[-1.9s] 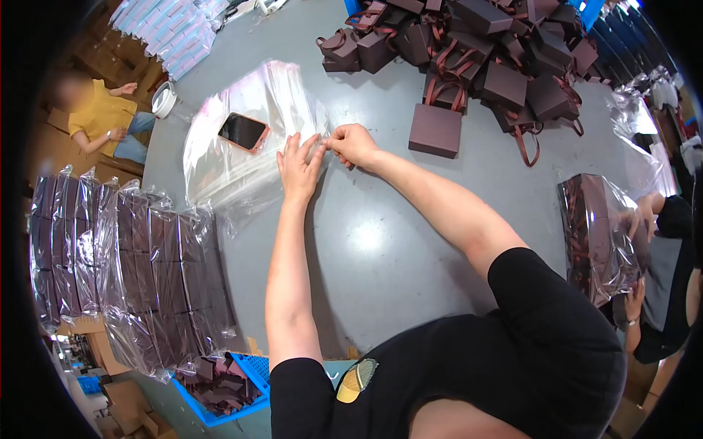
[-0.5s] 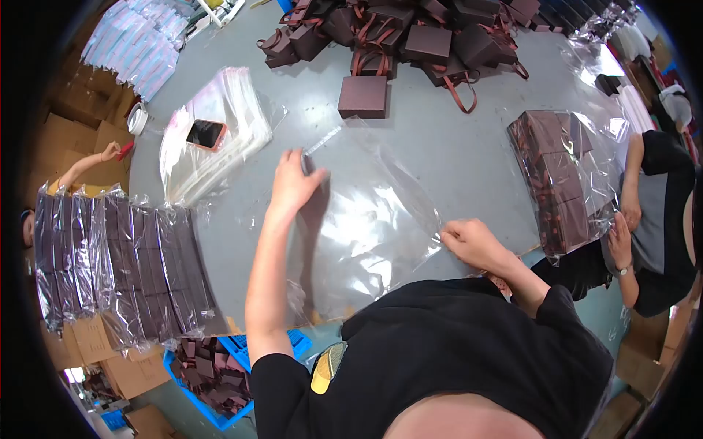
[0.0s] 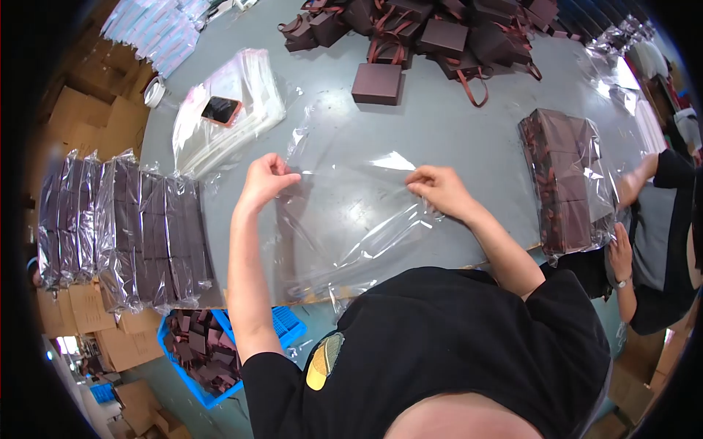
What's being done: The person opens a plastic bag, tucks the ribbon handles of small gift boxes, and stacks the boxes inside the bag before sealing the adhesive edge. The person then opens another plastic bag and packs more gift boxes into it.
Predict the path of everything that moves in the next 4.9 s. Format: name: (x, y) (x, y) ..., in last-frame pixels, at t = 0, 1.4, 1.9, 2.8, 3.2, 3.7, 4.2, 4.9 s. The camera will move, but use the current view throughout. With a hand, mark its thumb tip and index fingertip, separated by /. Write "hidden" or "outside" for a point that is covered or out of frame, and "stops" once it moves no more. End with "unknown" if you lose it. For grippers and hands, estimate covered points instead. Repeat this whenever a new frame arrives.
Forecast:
clear plastic bag: (351, 209) (222, 214) (262, 236) (260, 244) (258, 235) stops
maroon gift box with ribbon handles: (377, 83) (375, 86) (356, 109) (348, 165) (348, 165) (348, 165) (357, 161) (357, 168)
maroon gift box with ribbon handles: (388, 52) (397, 57) (408, 157) (408, 153) (383, 115) (325, 103) (335, 121) (353, 132)
left hand: (297, 177)/(289, 174) (240, 230)/(240, 219) (280, 243)/(284, 228) (276, 252)/(276, 232) (278, 248)/(283, 227) (323, 178)/(309, 173) (308, 159)/(314, 156) (315, 168)/(315, 148)
right hand: (410, 187)/(409, 183) (363, 61)/(377, 47) (376, 128)/(375, 124) (422, 176)/(397, 139) (412, 123)/(374, 95) (324, 125)/(330, 81) (342, 141)/(339, 105) (356, 178)/(330, 131)

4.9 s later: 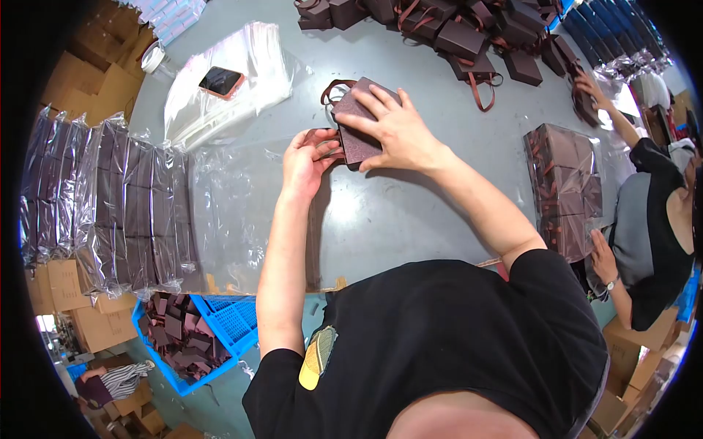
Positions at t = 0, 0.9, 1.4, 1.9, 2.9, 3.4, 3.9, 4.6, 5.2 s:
clear plastic bag: (250, 216) (250, 216) (250, 216) (250, 216) (250, 216) (260, 217) (295, 206) (302, 191) (300, 191)
maroon gift box with ribbon handles: (365, 156) (369, 158) (389, 130) (379, 148) (386, 160) (392, 157) (352, 157) (375, 172) (391, 179)
maroon gift box with ribbon handles: (366, 119) (362, 117) (411, 88) (408, 123) (385, 133) (395, 133) (359, 133) (389, 147) (406, 159)
left hand: (320, 151)/(323, 130) (331, 143)/(342, 140) (330, 142)/(345, 136) (330, 144)/(343, 140) (300, 245)/(275, 227) (307, 260)/(289, 238) (339, 235)/(331, 222) (339, 223)/(333, 219) (337, 220)/(332, 218)
right hand: (364, 166)/(344, 114) (362, 171)/(343, 132) (415, 88)/(422, 76) (409, 151)/(411, 109) (406, 162)/(377, 127) (412, 168)/(396, 119) (367, 173)/(364, 119) (389, 188)/(394, 134) (403, 195)/(412, 146)

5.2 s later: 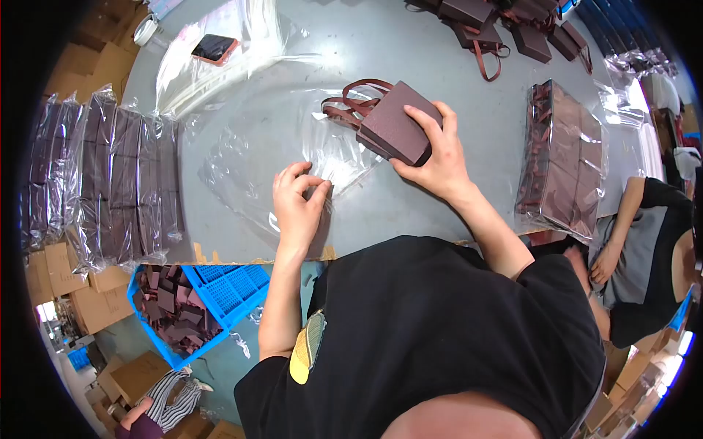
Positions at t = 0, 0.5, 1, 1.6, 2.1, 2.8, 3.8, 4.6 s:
clear plastic bag: (288, 154) (281, 151) (280, 143) (292, 168) (285, 170) (281, 167) (279, 186) (284, 165)
maroon gift box with ribbon handles: (384, 143) (418, 128) (406, 156) (397, 216) (399, 187) (349, 203) (312, 147) (313, 143)
maroon gift box with ribbon handles: (402, 121) (450, 113) (445, 132) (395, 196) (367, 180) (355, 172) (315, 119) (315, 112)
left hand: (326, 185)/(320, 182) (303, 162)/(303, 169) (285, 140)/(287, 130) (338, 175)/(343, 174) (330, 203)/(335, 195) (303, 185)/(335, 143) (361, 248)/(351, 211) (268, 117)/(270, 98)
right hand: (397, 160)/(408, 107) (434, 150)/(466, 99) (436, 182)/(455, 117) (424, 219)/(398, 173) (387, 209)/(372, 161) (362, 213)/(347, 159) (321, 161)/(324, 108) (320, 154)/(322, 102)

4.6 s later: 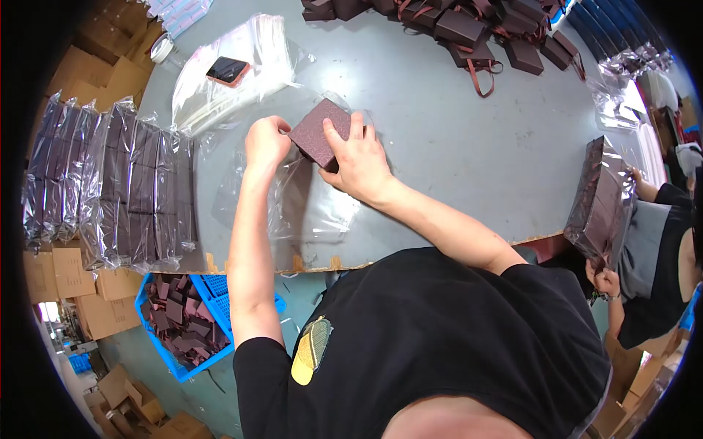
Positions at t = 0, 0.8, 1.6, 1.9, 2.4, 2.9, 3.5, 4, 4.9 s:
clear plastic bag: (294, 181) (286, 182) (271, 190) (275, 192) (283, 188) (283, 179) (298, 182) (304, 192) (300, 193)
maroon gift box with ribbon handles: (321, 160) hidden hidden hidden hidden hidden hidden (258, 163) hidden
maroon gift box with ribbon handles: (322, 132) (310, 131) (272, 147) (261, 156) (265, 143) (261, 124) (255, 135) (252, 143) (250, 162)
left hand: (279, 136)/(281, 119) (378, 224)/(369, 196) (324, 219)/(298, 198) (300, 122)/(289, 117) (348, 244)/(338, 215) (340, 244)/(313, 227) (304, 139)/(295, 130) (236, 185)/(218, 178) (309, 137)/(310, 125)
right hand: (328, 171)/(328, 123) (322, 170)/(316, 122) (285, 182)/(273, 136) (282, 172)/(274, 142) (279, 176)/(267, 132) (266, 157)/(265, 112) (265, 168)/(255, 131) (269, 175)/(250, 133) (271, 183)/(251, 158)

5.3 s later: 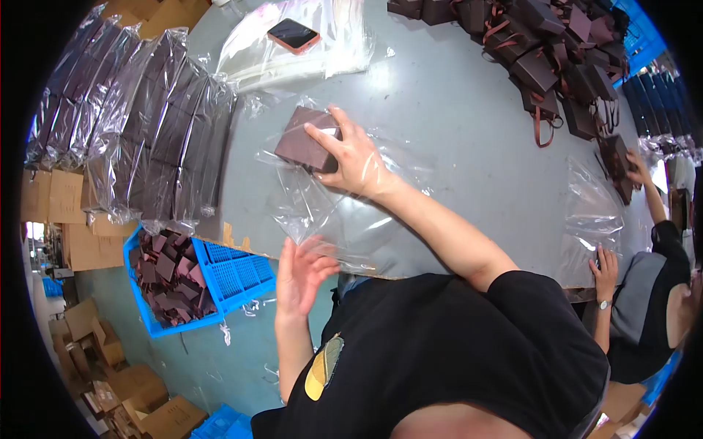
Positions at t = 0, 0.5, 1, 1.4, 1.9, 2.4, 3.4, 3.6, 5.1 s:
clear plastic bag: (346, 192) (308, 173) (309, 164) (310, 168) (310, 160) (307, 157) (328, 169) stops
maroon gift box with ribbon handles: hidden (310, 126) (317, 116) (323, 108) stops
maroon gift box with ribbon handles: (308, 137) (315, 106) (312, 100) (308, 90) stops
maroon gift box with ribbon handles: hidden hidden hidden hidden hidden hidden (444, 186) (443, 183) (420, 222)
maroon gift box with ribbon handles: hidden hidden hidden hidden hidden hidden (473, 150) (453, 137) (433, 203)
left hand: (290, 242)/(318, 234) (265, 222)/(270, 220) (253, 218)/(262, 215) (249, 214)/(255, 210) (243, 207)/(248, 205) (221, 199)/(227, 196) (438, 208)/(428, 156) (432, 209)/(423, 155) (420, 238)/(388, 164)
right hand: (320, 173)/(307, 127) (317, 146)/(316, 98) (307, 131)/(316, 96) (328, 157)/(314, 127) (308, 162)/(290, 143) (427, 192)/(404, 181) (488, 172)/(480, 120) (471, 168)/(446, 112) (446, 229)/(431, 193)

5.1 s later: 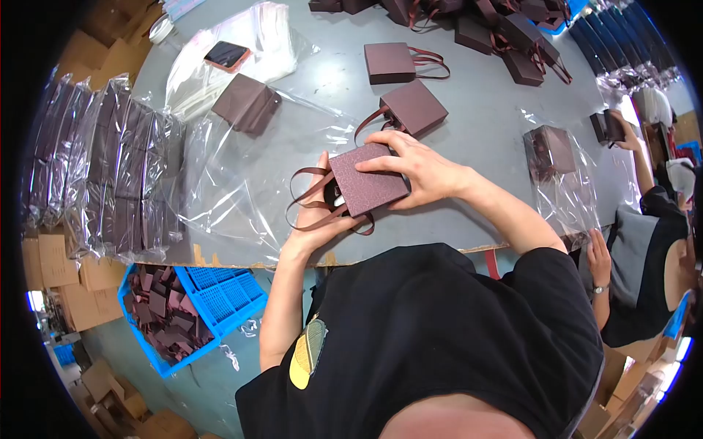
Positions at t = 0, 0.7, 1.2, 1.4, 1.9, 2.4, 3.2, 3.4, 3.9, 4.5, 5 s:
clear plastic bag: (264, 176) (248, 172) (243, 174) (236, 175) (245, 182) (260, 179) (257, 180) (261, 176) (260, 182) (247, 183) (259, 183)
maroon gift box with ribbon handles: (362, 200) (373, 208) (283, 202) (272, 196) (263, 197) (263, 208) (260, 206) (259, 206) (257, 205) (236, 180) (227, 172)
maroon gift box with ribbon handles: (369, 178) (357, 194) (270, 187) (258, 175) (251, 174) (251, 185) (251, 179) (258, 172) (242, 183) (218, 160) (208, 160)
left hand: (367, 216)/(322, 152) (280, 224)/(270, 192) (249, 205)/(243, 206) (248, 207)/(242, 206) (310, 231)/(275, 209) (333, 246)/(318, 225) (253, 193)/(245, 175) (260, 177)/(252, 169) (292, 255)/(251, 247) (285, 261)/(272, 248) (272, 261)/(260, 248)
right hand: (392, 202)/(362, 167) (376, 210)/(361, 167) (286, 207)/(269, 161) (274, 210)/(256, 158) (261, 212)/(255, 157) (262, 220)/(266, 164) (271, 225)/(255, 180) (268, 219)/(258, 174) (264, 221)/(246, 173) (248, 193)/(241, 152) (283, 210)/(265, 203)

